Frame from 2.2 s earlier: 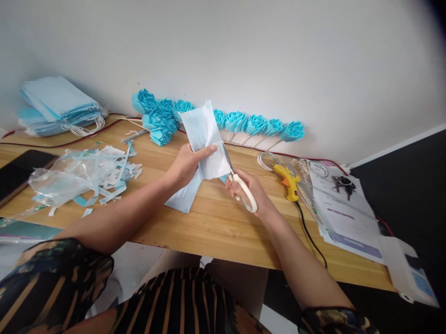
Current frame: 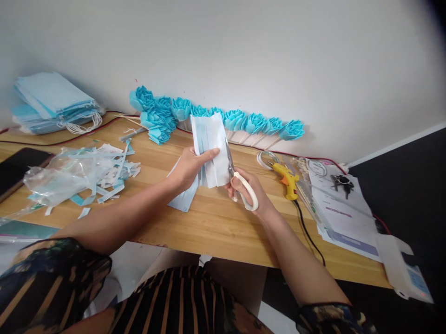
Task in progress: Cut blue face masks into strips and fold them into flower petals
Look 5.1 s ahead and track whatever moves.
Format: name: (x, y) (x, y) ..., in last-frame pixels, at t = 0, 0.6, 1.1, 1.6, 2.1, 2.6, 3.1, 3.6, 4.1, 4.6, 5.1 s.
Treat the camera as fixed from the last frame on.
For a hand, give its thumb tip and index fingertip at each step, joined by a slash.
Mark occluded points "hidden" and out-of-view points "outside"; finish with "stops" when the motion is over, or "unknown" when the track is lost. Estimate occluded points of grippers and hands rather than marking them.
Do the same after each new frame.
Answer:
light blue face mask: (211, 148) (210, 148) (210, 148) (211, 148) (209, 146) (208, 151) (207, 150) (208, 153) (211, 160) stops
left hand: (221, 150)/(218, 151) (218, 147)/(217, 148) (218, 147)/(217, 147) (218, 147)/(218, 147) (214, 140)/(215, 141) (218, 145)/(213, 144) (216, 143)/(213, 143) (218, 145)/(215, 147) (222, 153)/(218, 155) (219, 148)/(217, 150) (220, 148)/(218, 150)

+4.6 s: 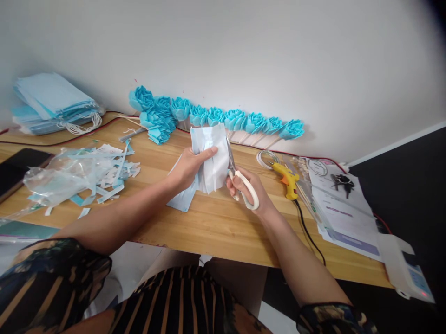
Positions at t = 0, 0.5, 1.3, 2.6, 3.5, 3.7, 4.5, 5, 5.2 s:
light blue face mask: (210, 158) (210, 157) (210, 157) (207, 159) (212, 167) stops
left hand: (219, 148)/(217, 150) (220, 148)/(218, 150) (219, 148)/(217, 149) (216, 144)/(214, 144) (223, 154)/(218, 155) (223, 155)/(219, 156) (221, 152)/(217, 154) (222, 154)/(217, 158) (222, 155)/(218, 158)

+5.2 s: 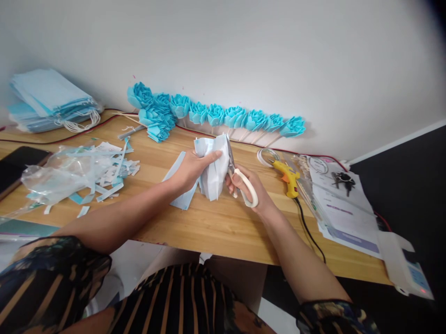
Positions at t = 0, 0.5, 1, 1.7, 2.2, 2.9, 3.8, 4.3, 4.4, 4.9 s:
light blue face mask: (213, 166) (214, 166) (213, 166) (214, 166) (210, 165) (215, 175) (216, 175) (215, 174) (218, 172) (222, 148)
white-handled scissors: (234, 171) (236, 171) (236, 170) (235, 169) (232, 171) (234, 169) (235, 169) (235, 168) (239, 166) (254, 158)
left hand: (223, 152)/(219, 156) (223, 153)/(219, 157) (222, 152)/(220, 155) (223, 152)/(219, 155) (221, 146)/(213, 152) (228, 156)/(221, 162) (227, 157)/(220, 161) (226, 156)/(221, 159) (226, 156)/(222, 157) (213, 140)/(206, 149)
right hand: (229, 174)/(228, 179) (230, 173)/(230, 179) (230, 173)/(231, 181) (228, 173)/(231, 181) (225, 175)/(228, 181) (230, 174)/(226, 177) (229, 173)/(230, 179) (229, 172)/(232, 180) (234, 170)/(234, 178) (256, 155)/(241, 156)

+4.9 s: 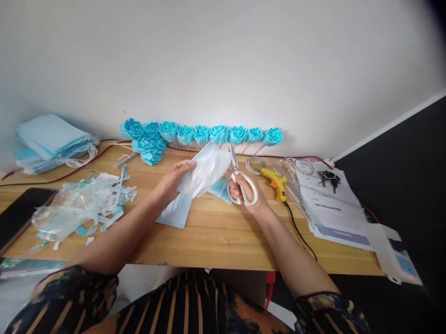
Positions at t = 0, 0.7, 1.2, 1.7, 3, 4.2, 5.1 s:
light blue face mask: (207, 169) (190, 153) (215, 183) (221, 169) (210, 170) (215, 174) (219, 174)
white-handled scissors: (237, 173) (251, 169) (268, 169) (259, 169) (248, 170) (254, 170) (261, 169)
thin mask edge strip: hidden hidden hidden (210, 195) hidden (194, 199) (199, 204)
left hand: (198, 164)/(194, 171) (189, 152)/(191, 156) (216, 179)/(208, 187) (183, 146)/(218, 162) (200, 172)/(202, 172) (196, 168)/(199, 167) (192, 164)/(197, 173)
right hand: (236, 173)/(227, 172) (253, 177)/(238, 165) (253, 175)/(254, 159) (245, 170)/(248, 164) (232, 178)/(236, 166) (241, 173)/(242, 165) (247, 172)/(249, 162)

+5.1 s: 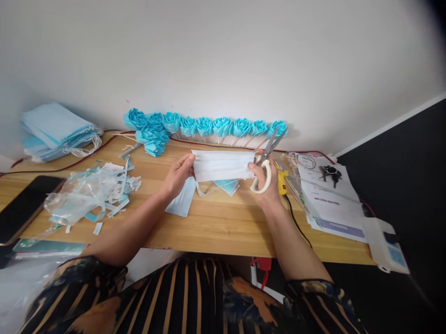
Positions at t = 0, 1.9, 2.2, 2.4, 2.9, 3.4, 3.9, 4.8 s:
light blue face mask: (222, 166) (198, 153) (205, 155) (200, 157) (199, 156) (180, 149) (187, 151) (193, 155)
white-handled scissors: (264, 161) (253, 163) (246, 168) (247, 168) (244, 168) (222, 185) (222, 181) (229, 176)
thin mask edge strip: (203, 193) (205, 201) (214, 200) (213, 202) (224, 216) (212, 189) stops
left hand: (196, 155)/(201, 164) (205, 155)/(212, 153) (212, 157)/(215, 149) (207, 159)/(210, 151) (215, 162)/(212, 155) (196, 150)/(199, 153) (207, 155)/(205, 165) (211, 160)/(208, 170)
right hand: (250, 164)/(253, 155) (247, 167)/(241, 159) (229, 176)/(239, 163) (230, 173)/(238, 164) (230, 174)/(235, 163) (218, 189)/(209, 184) (217, 184)/(210, 179) (222, 179)/(214, 172)

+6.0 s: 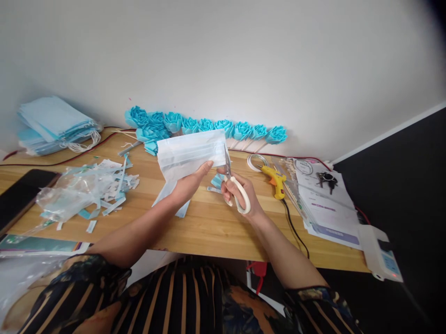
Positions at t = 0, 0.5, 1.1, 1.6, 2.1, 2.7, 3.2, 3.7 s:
light blue face mask: (192, 154) (192, 154) (188, 153) (186, 153) (191, 155) (198, 159) stops
left hand: (212, 160)/(207, 172) (211, 160)/(205, 172) (206, 157)/(202, 166) (203, 157)/(199, 168) unknown
right hand: (224, 180)/(217, 176) (223, 181)/(216, 175) (223, 181)/(214, 174) (223, 182)/(212, 173) (223, 184)/(211, 176) (229, 179)/(220, 182) (231, 178)/(225, 186) (231, 177)/(228, 187)

